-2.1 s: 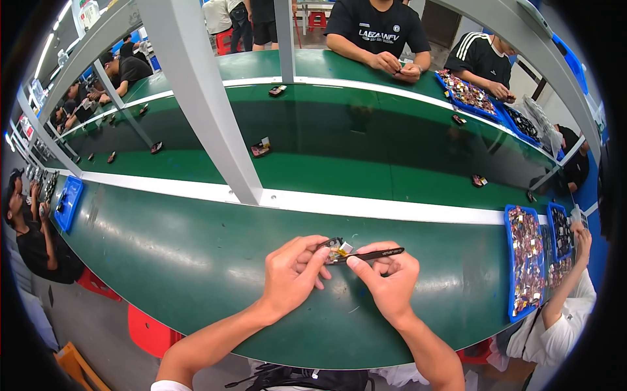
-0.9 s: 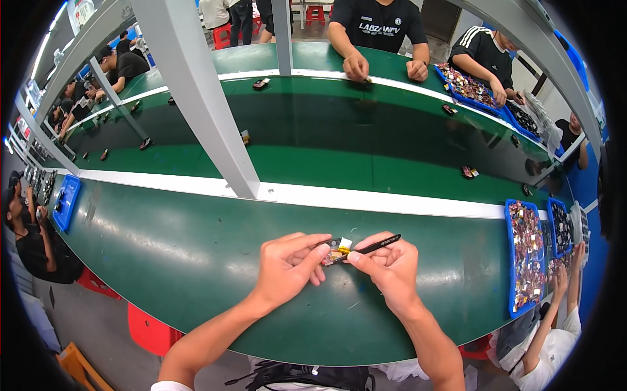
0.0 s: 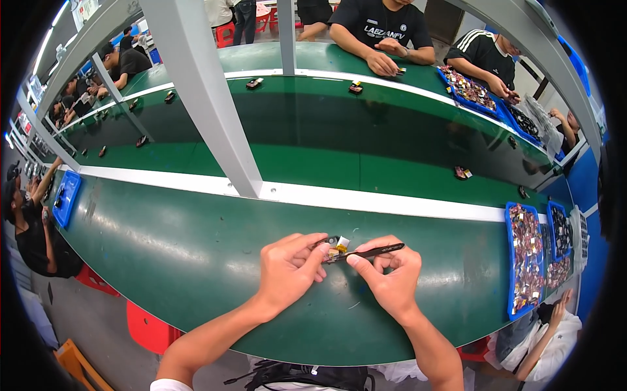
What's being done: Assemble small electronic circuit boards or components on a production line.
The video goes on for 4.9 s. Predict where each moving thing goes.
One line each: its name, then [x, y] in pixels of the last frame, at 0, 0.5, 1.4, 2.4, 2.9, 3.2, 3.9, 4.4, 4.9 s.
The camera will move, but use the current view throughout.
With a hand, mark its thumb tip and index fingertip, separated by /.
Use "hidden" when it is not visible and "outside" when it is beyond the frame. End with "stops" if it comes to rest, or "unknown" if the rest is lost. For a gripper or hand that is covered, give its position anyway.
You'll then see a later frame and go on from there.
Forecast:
black tweezers: [372, 252] [370, 257] [377, 253] [376, 255] [373, 256] [372, 261] [366, 269] [359, 275] hidden
black circuit module with battery: [335, 248] [335, 247] [341, 256] [340, 257] [339, 260] [337, 253] [339, 254] [337, 253] [318, 239]
left hand: [325, 248]/[328, 239] [327, 247]/[328, 237] [329, 248]/[340, 243] [329, 251]/[339, 244] [329, 254]/[338, 250] [323, 245]/[331, 241] [328, 248]/[335, 243] [329, 255]/[333, 242] [317, 242]/[318, 235]
right hand: [353, 256]/[361, 250] [353, 257]/[360, 253] [357, 258]/[364, 252] [355, 258]/[362, 254] [352, 263]/[359, 258] [355, 266]/[363, 259] [348, 269]/[356, 264] [347, 272]/[345, 272] [331, 267]/[331, 266]

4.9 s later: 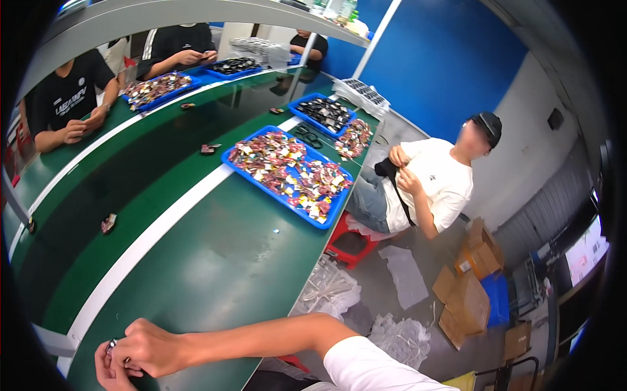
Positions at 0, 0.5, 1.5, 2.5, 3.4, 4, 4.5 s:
black tweezers: hidden hidden [137, 338] [138, 321] stops
black circuit module with battery: [111, 347] [107, 343] [59, 299] stops
black circuit module with battery: [108, 224] [108, 224] [108, 224] [108, 342] stops
left hand: [112, 349]/[111, 342] [108, 348]/[107, 341] [94, 228]/[91, 225] [115, 334]/[114, 328] [122, 341]/[117, 333] stops
right hand: [132, 358]/[127, 360] [131, 357]/[135, 360] [133, 339]/[130, 338] [135, 333]/[134, 326] stops

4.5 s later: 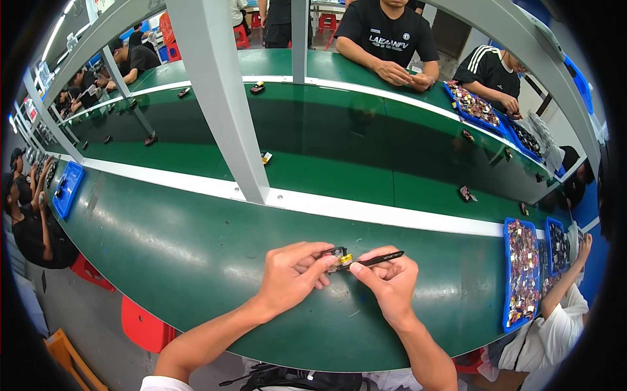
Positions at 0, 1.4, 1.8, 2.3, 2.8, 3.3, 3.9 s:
black tweezers: [372, 261] [375, 271] [374, 270] [368, 279] [369, 281] [366, 274] [375, 267]
black circuit module with battery: [338, 259] [340, 260] [337, 260] [339, 262] [341, 260] [336, 270] [321, 259]
left hand: [332, 260]/[333, 249] [331, 256]/[338, 248] [328, 254]/[335, 247] [330, 256]/[335, 250] [332, 258]/[339, 249] [349, 254]/[351, 250] [337, 241]/[338, 236]
right hand: [356, 265]/[362, 258] [353, 271]/[362, 267] [354, 269]/[364, 266] [349, 278]/[359, 275] [349, 277]/[354, 279] [368, 279]/[369, 278] [366, 267]/[370, 261]

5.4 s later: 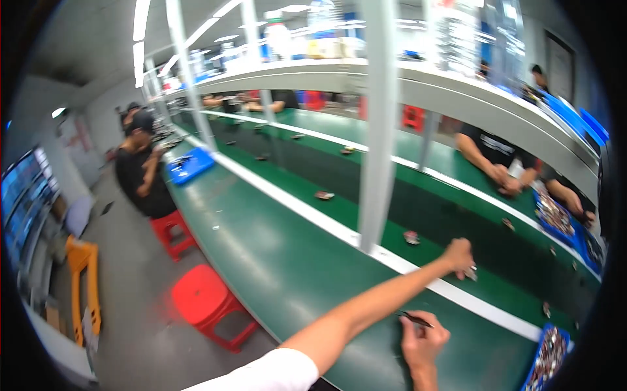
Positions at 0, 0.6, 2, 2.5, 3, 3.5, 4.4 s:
black tweezers: [414, 319] [423, 322] [432, 324] [437, 322] [441, 322] [441, 325] [442, 331]
black circuit module with battery: [470, 272] [414, 295] [414, 302] [417, 305] [419, 305] [422, 306] [428, 309]
left hand: [469, 261]/[467, 262] [414, 286]/[412, 288] [404, 309]/[407, 302] [406, 313]/[410, 304] [406, 310]/[410, 305] [410, 310]/[415, 308] [414, 314]/[419, 310]
right hand: [407, 318]/[412, 316] [412, 320]/[419, 315] [420, 322]/[428, 319] [423, 322]/[430, 319] [425, 322]/[433, 319] [425, 324]/[432, 322] [426, 329]/[434, 326]

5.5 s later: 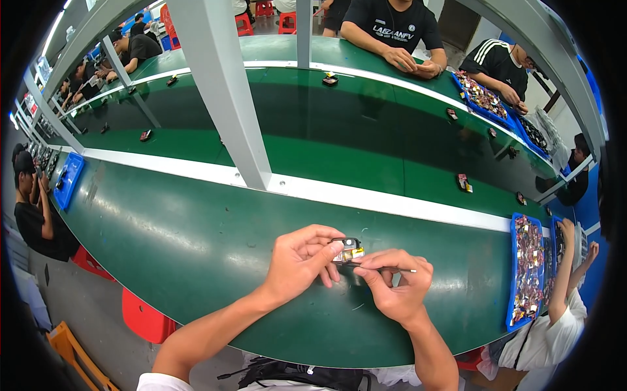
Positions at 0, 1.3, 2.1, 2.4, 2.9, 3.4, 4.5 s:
black tweezers: [382, 269] [381, 266] [358, 269] [352, 270] [348, 268] [375, 253] [385, 252]
black circuit module with battery: [348, 251] [340, 219] [286, 149] stops
black circuit module with battery: [463, 183] [463, 183] [463, 183] [462, 184] [460, 185] [387, 250] [360, 251]
left hand: [338, 246]/[343, 237] [334, 217]/[333, 212] [413, 157]/[412, 157] [430, 167]/[429, 168] [419, 166]/[415, 166] [345, 223]/[344, 221] [343, 240]/[343, 234]
right hand: [361, 265]/[368, 264] [368, 264]/[378, 263] [349, 262]/[353, 261] [346, 265]/[353, 264] [342, 265]/[348, 263] [357, 257]/[364, 250] [370, 255]/[378, 250]

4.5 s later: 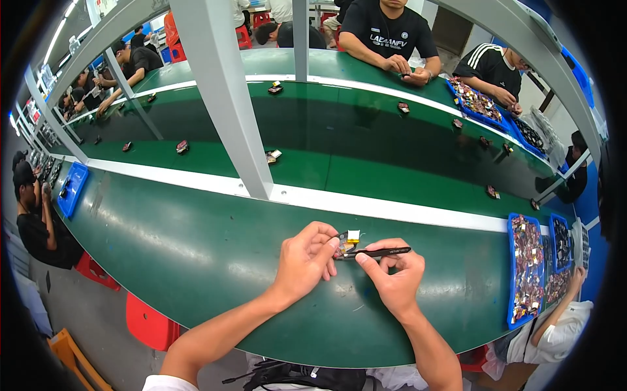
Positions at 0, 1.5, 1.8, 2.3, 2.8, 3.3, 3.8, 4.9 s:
black tweezers: [377, 252] [382, 258] [383, 259] [382, 261] [376, 266] [373, 268] [372, 269] [376, 264]
black circuit module with battery: [346, 244] [350, 251] [351, 249] [349, 250] [346, 247] [345, 248] [347, 250] [344, 227]
left hand: [336, 242]/[336, 237] [339, 242]/[349, 239] [339, 243]/[349, 236] [339, 241]/[350, 238] [336, 240]/[346, 234] [337, 241]/[345, 234] [338, 243]/[346, 235] [335, 226]/[336, 219]
right hand: [362, 255]/[370, 251] [362, 258]/[370, 255] [362, 258]/[369, 256] [362, 260]/[370, 257] [359, 264]/[367, 260] [358, 264]/[364, 262] [357, 266]/[362, 265] [362, 262]/[367, 261]

